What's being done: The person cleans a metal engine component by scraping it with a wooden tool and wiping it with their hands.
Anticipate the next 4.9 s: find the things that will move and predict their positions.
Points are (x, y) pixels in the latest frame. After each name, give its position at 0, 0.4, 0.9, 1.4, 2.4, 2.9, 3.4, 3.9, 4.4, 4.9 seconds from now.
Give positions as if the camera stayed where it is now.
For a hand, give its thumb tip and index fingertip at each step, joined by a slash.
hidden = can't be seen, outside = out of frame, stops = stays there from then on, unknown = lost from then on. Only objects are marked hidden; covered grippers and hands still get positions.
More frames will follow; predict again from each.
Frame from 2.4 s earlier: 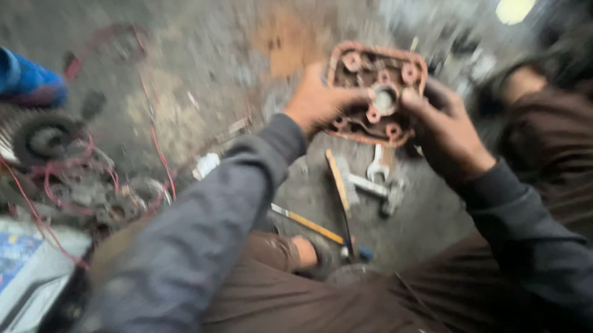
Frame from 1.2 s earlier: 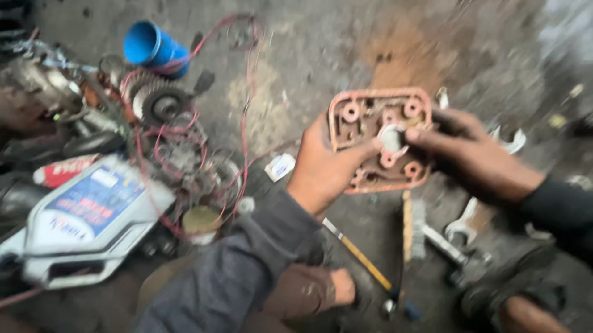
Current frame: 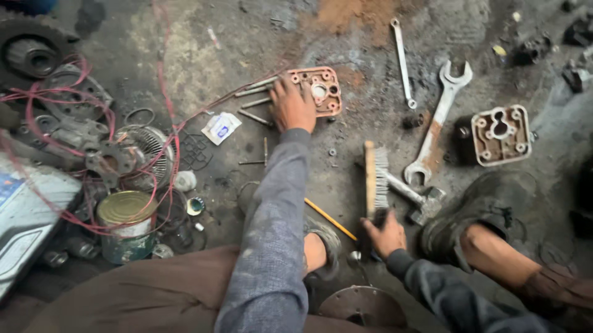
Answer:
rusty square metal engine plate: (313, 93) (305, 95) (304, 95) (303, 90) (508, 72) (506, 95) (449, 69) (389, 97) (390, 111) (365, 121)
copper-colored gasket: (313, 93) (305, 95) (305, 94) (303, 89) (504, 66) (492, 111) (427, 84) (363, 79) (383, 111) (309, 185)
wooden-handled wire brush: (373, 190) (371, 124) (374, 112) (410, 143) stops
left hand: (306, 85)/(284, 76) (312, 95)/(298, 81) (313, 87)/(308, 88) (327, 87)/(324, 86) (558, 92)/(549, 70) (571, 190)/outside (470, 113)/(460, 92) (466, 77)/(462, 60) (439, 163)/(474, 62) (347, 97)/(345, 109)
right hand: (361, 222)/(391, 211) (377, 168)/(374, 162) (365, 135)/(372, 124) (336, 92)/(328, 92) (541, 97)/(479, 54) (538, 117)/(465, 79) (501, 80)/(424, 45) (436, 86)/(394, 66) (429, 93)/(388, 78) (391, 107)/(361, 111)

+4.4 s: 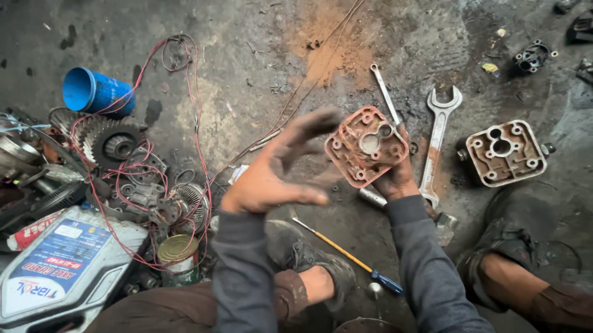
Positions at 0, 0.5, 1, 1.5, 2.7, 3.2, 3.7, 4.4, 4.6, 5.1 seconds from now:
rusty square metal engine plate: (367, 146) (357, 156) (352, 169) (358, 160) (327, 95) stops
copper-colored gasket: (365, 146) (300, 218) (345, 221) (316, 210) (299, 197) (316, 199) (281, 157) (286, 147) (284, 148) (291, 154)
left hand: (313, 194)/(317, 122) (321, 142)/(328, 151) (327, 152)/(329, 155) (292, 132)/(295, 136) (247, 161)/(255, 166) (257, 175)/(267, 169) (217, 150)/(221, 139) (254, 162)/(256, 151) (272, 171)/(265, 151) (282, 184)/(287, 177)
right hand: (403, 124)/(365, 117) (380, 140)/(360, 147) (369, 139)/(352, 148) (368, 136)/(359, 142) (273, 190)/(269, 193) (282, 188)/(281, 203) (312, 152)/(297, 136) (309, 139)/(307, 150) (303, 141)/(295, 149) (352, 114)/(336, 114)

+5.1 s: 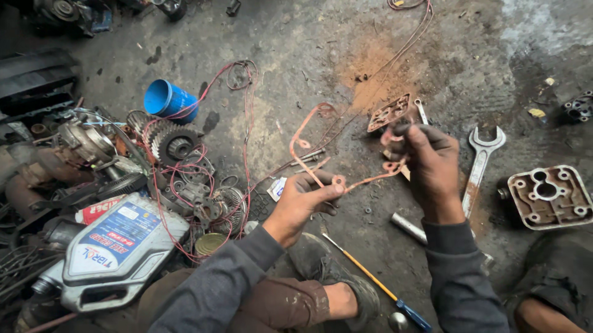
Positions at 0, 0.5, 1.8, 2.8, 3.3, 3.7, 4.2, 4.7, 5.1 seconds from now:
rusty square metal engine plate: (389, 112) (389, 112) (389, 112) (423, 120) (425, 157) (419, 154) (424, 145) (429, 152) (426, 155)
copper-colored gasket: (347, 162) (357, 157) (371, 169) (309, 112) stops
wooden-handled wire brush: (417, 191) (417, 191) (417, 191) (417, 191) (360, 159) (368, 156) (364, 126) (353, 84) (347, 113)
left hand: (337, 187)/(341, 182) (348, 206)/(351, 201) (329, 176)/(333, 164) (400, 134)/(392, 139) (412, 167)/(395, 169) (409, 128)/(404, 128) (401, 117)/(402, 130) (411, 119)/(409, 134) (413, 120)/(409, 136)
right hand: (414, 130)/(397, 129) (405, 136)/(398, 139) (414, 140)/(408, 147) (440, 202)/(463, 174) (476, 228)/(487, 226) (453, 239)/(444, 251) (482, 201)/(483, 217) (482, 142)/(479, 169) (454, 193)/(460, 205)

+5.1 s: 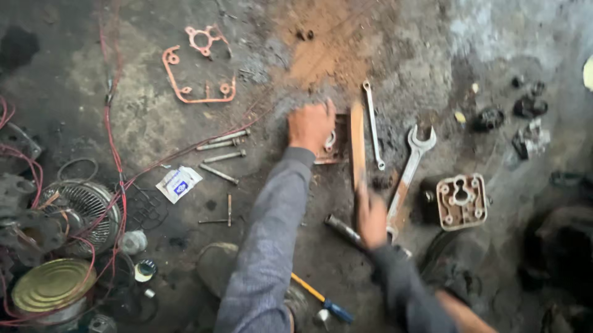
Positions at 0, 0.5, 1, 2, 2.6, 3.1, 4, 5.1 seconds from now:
rusty square metal engine plate: (331, 139) (340, 140) (344, 149) (343, 150) (341, 147) (346, 149) (342, 148) (352, 166)
wooden-handled wire brush: (359, 157) (360, 199) (366, 202) (373, 153) (369, 149) (378, 160) (434, 165) (376, 214)
left hand: (331, 101)/(321, 117) (328, 106)/(322, 123) (358, 118)/(331, 106) (346, 115)/(333, 123) (344, 113)/(334, 120) (345, 114)/(333, 122) (312, 129)/(319, 139) (342, 144)/(331, 157)
right hand: (362, 191)/(359, 197) (362, 233)/(356, 248) (363, 226)/(350, 239) (374, 183)/(370, 187) (373, 178)/(359, 199) (379, 199)/(381, 192) (432, 190)/(411, 213) (378, 243)/(374, 239)

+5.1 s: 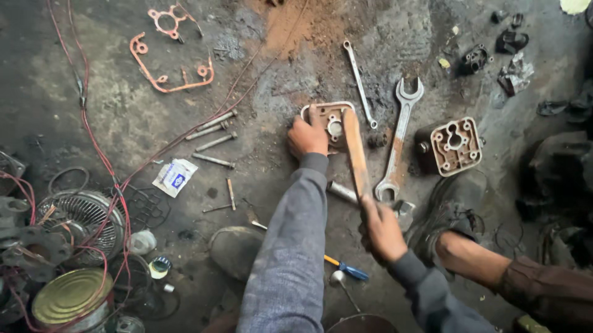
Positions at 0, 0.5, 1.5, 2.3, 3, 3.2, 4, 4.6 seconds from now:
rusty square metal engine plate: (329, 127) (307, 135) (291, 118) (307, 124) (308, 122) (311, 125) stops
wooden-handled wire brush: (358, 165) (374, 150) (359, 152) stops
yellow screwdriver with blue handle: (329, 260) (329, 260) (346, 221) (370, 183) (391, 175) (389, 177) (385, 186) (371, 181)
left hand: (313, 104)/(306, 121) (305, 108)/(293, 109) (279, 97)/(271, 88) (293, 95)/(283, 99) (297, 96)/(283, 96) (298, 98)/(285, 97) stops
right hand: (366, 192)/(362, 191) (393, 179)/(395, 175) (386, 256)/(377, 229) (401, 218)/(397, 200) (430, 196)/(419, 190) (424, 199)/(419, 185) (420, 213)/(413, 209) (395, 203)/(390, 206)

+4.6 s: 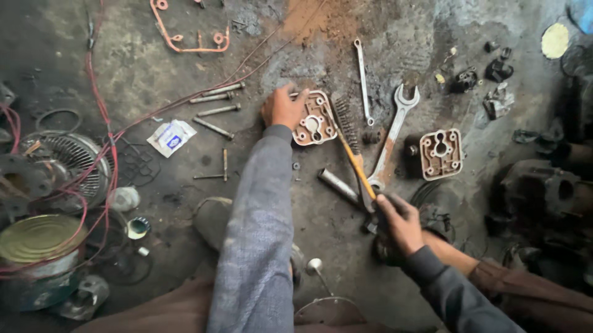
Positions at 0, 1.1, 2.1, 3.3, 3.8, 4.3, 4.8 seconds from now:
rusty square metal engine plate: (312, 118) (308, 132) (296, 136) (290, 101) (348, 104) outside (455, 175)
yellow screwdriver with blue handle: (361, 176) (375, 155) (390, 205) (588, 318) outside stops
left hand: (308, 89)/(296, 88) (319, 98)/(310, 94) (302, 113)/(286, 109) (299, 103)/(311, 88) (334, 90)/(313, 70) outside (496, 209)/(484, 143)
right hand: (380, 199)/(375, 202) (424, 182)/(415, 182) (403, 200)/(402, 186) (453, 201)/(467, 183) (424, 159)/(441, 144) (478, 191)/(419, 174) (526, 191)/(468, 141)

